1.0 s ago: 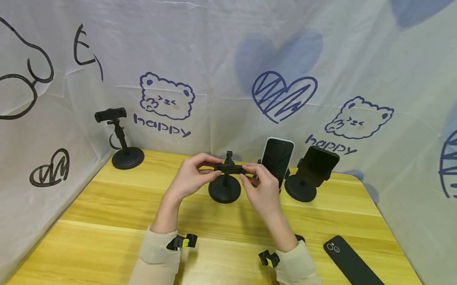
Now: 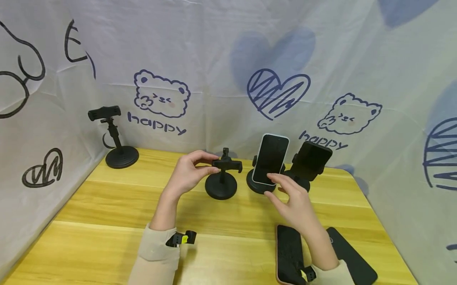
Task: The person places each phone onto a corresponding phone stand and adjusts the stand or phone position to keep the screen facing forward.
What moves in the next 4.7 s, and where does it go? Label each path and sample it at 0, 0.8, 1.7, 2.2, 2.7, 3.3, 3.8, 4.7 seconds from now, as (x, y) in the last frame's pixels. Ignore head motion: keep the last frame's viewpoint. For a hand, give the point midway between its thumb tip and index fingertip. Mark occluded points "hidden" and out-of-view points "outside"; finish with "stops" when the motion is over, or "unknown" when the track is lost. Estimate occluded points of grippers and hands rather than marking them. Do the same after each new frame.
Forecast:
phone in pink case: (290, 255) (290, 255) (289, 258) (289, 257) (288, 249) (278, 237) (267, 211) (246, 185)
right hand: (263, 183) (277, 217) (277, 230) (276, 229) (277, 222) (274, 212) (269, 192) (258, 169)

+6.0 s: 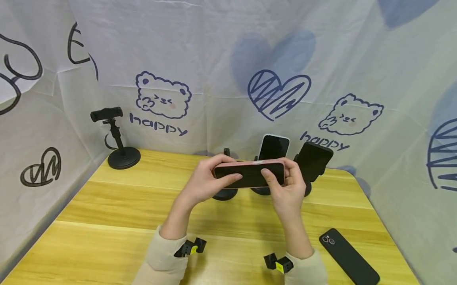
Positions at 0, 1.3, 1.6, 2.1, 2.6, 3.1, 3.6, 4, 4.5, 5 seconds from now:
phone in pink case: (249, 174) (249, 188) (248, 186) (246, 173) (245, 174) (244, 185) (245, 184) (248, 175) (257, 167) (256, 161)
left hand: (238, 172) (239, 184) (239, 179) (235, 170) (234, 172) (238, 181) (240, 177) (239, 170) (241, 173) (239, 165)
right hand: (266, 164) (253, 184) (254, 181) (257, 172) (257, 175) (249, 182) (249, 182) (252, 174) (260, 167) (255, 165)

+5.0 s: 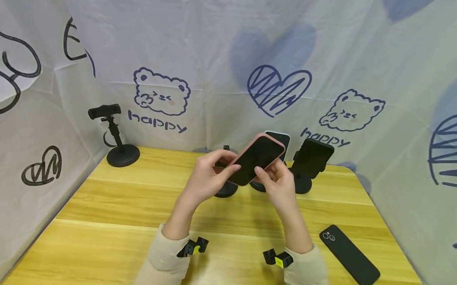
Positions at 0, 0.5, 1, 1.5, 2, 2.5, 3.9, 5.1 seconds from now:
phone in pink case: (256, 159) (251, 150) (252, 141) (251, 144) (246, 146) (245, 147) (244, 147) (237, 150)
left hand: (238, 163) (228, 155) (219, 155) (221, 163) (221, 163) (221, 162) (217, 162) (216, 163)
right hand: (254, 163) (250, 153) (251, 146) (250, 146) (246, 149) (244, 151) (244, 152) (239, 154)

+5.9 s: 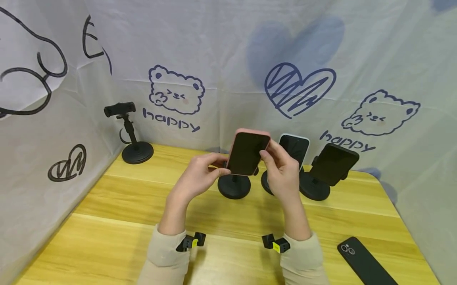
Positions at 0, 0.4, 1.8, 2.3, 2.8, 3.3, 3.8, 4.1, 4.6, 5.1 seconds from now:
left hand: (230, 165) (229, 166) (229, 167) (233, 163) (238, 159) (236, 158) (235, 159) stops
right hand: (259, 145) (260, 145) (256, 149) (257, 147) (260, 143) (257, 141) (256, 144) (256, 146) (253, 150) (251, 153)

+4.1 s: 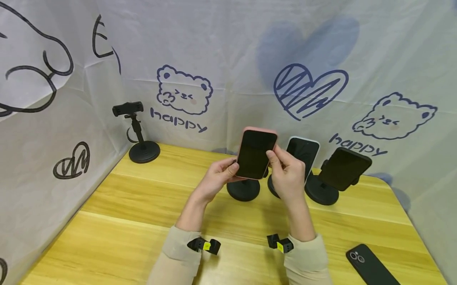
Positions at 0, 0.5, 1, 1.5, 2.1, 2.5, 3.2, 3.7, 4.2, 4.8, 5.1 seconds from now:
phone in pink case: (256, 154) (253, 158) (250, 161) (248, 164) stops
black phone stand with round base: (139, 134) (139, 134) (139, 134) (139, 134) (139, 134) (139, 134) (139, 134) (138, 131) (142, 133) (170, 148) (184, 158)
left hand: (242, 161) (241, 161) (239, 160) (238, 160) (238, 159) (237, 157) (165, 128) (133, 129) (145, 127) (173, 138) (186, 148)
right hand: (264, 149) (262, 152) (259, 155) (257, 159) stops

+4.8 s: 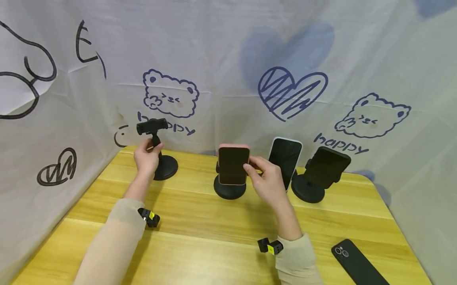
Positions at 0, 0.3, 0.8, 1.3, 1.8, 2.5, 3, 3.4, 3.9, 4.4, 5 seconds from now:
black phone stand with round base: (159, 150) (172, 160) (186, 173) (191, 181) (191, 182) (188, 182) stops
left hand: (161, 141) (175, 150) (189, 164) (194, 173) (194, 172) (195, 171) (190, 171) (170, 153) (179, 162) stops
right hand: (241, 161) (241, 162) (241, 162) (240, 164) (243, 153) (201, 161) (201, 160) (202, 160) (203, 160) (202, 161) (202, 165)

